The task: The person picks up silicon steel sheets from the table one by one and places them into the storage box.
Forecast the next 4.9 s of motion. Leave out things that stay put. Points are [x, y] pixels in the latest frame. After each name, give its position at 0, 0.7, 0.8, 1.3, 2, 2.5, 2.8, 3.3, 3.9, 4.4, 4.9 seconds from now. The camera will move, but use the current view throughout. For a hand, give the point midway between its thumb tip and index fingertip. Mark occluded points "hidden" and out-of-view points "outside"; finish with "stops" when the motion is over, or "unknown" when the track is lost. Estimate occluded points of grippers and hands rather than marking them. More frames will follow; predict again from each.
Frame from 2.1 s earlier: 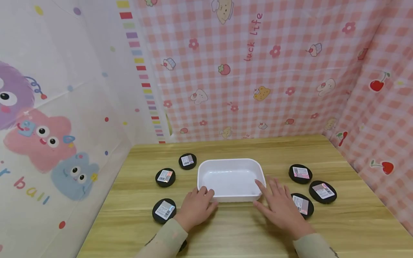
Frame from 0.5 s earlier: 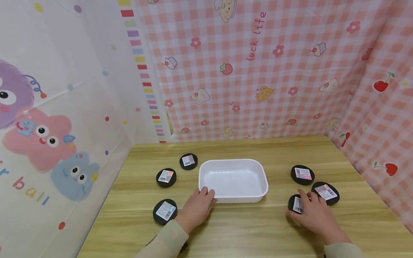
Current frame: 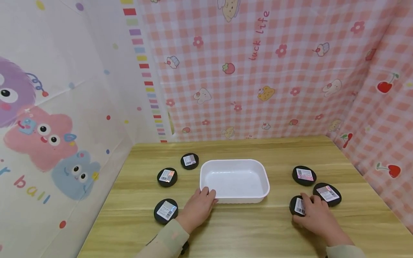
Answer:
black round disc with barcode label: [301, 206] [297, 203] [296, 201] [285, 189] [277, 183] [274, 182] [271, 181] [264, 179] [254, 178] [246, 177] [237, 176]
right hand: [292, 201] [288, 197] [287, 195] [277, 183] [269, 179] [265, 178] [263, 176] [258, 175] [248, 173] [240, 172] [232, 172]

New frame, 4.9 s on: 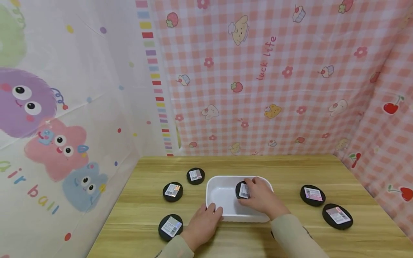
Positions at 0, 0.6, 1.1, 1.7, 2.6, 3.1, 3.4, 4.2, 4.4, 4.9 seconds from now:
black round disc with barcode label: [245, 191] [236, 189] [229, 189] [224, 190] [219, 190] [219, 190] [218, 192] stops
right hand: [238, 187] [229, 186] [223, 187] [218, 187] [213, 188] [213, 190] [213, 190] [212, 192] stops

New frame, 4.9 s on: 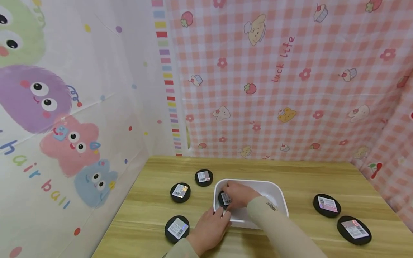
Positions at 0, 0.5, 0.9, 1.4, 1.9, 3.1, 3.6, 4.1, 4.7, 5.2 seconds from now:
right hand: [222, 197] [223, 196] [222, 197] [226, 191] [234, 184] [251, 189] [262, 189] [272, 190] [282, 191] [290, 192]

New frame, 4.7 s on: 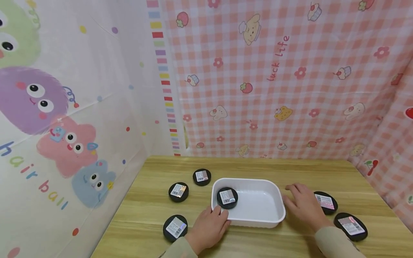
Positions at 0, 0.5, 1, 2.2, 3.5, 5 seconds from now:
black round disc with barcode label: [325, 203] [325, 203] [325, 203] [324, 202] [323, 201] [311, 192]
right hand: [279, 189] [287, 190] [292, 191] [307, 189] [307, 194] [300, 186]

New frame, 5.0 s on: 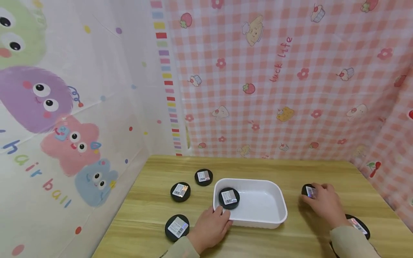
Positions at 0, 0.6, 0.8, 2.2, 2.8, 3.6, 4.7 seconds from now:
black round disc with barcode label: [313, 193] [309, 190] [308, 189] [297, 183] [286, 180] [276, 181] [262, 187]
right hand: [302, 187] [300, 185] [299, 185] [289, 180] [280, 178] [269, 178] [254, 185]

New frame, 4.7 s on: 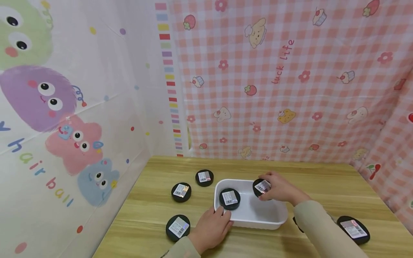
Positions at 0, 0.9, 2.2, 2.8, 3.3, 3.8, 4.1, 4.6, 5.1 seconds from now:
black round disc with barcode label: [263, 188] [255, 195] [251, 198] [253, 201] stops
right hand: [255, 186] [248, 194] [243, 197] [245, 200] [245, 201] [245, 202] [246, 201] [245, 200] [247, 195]

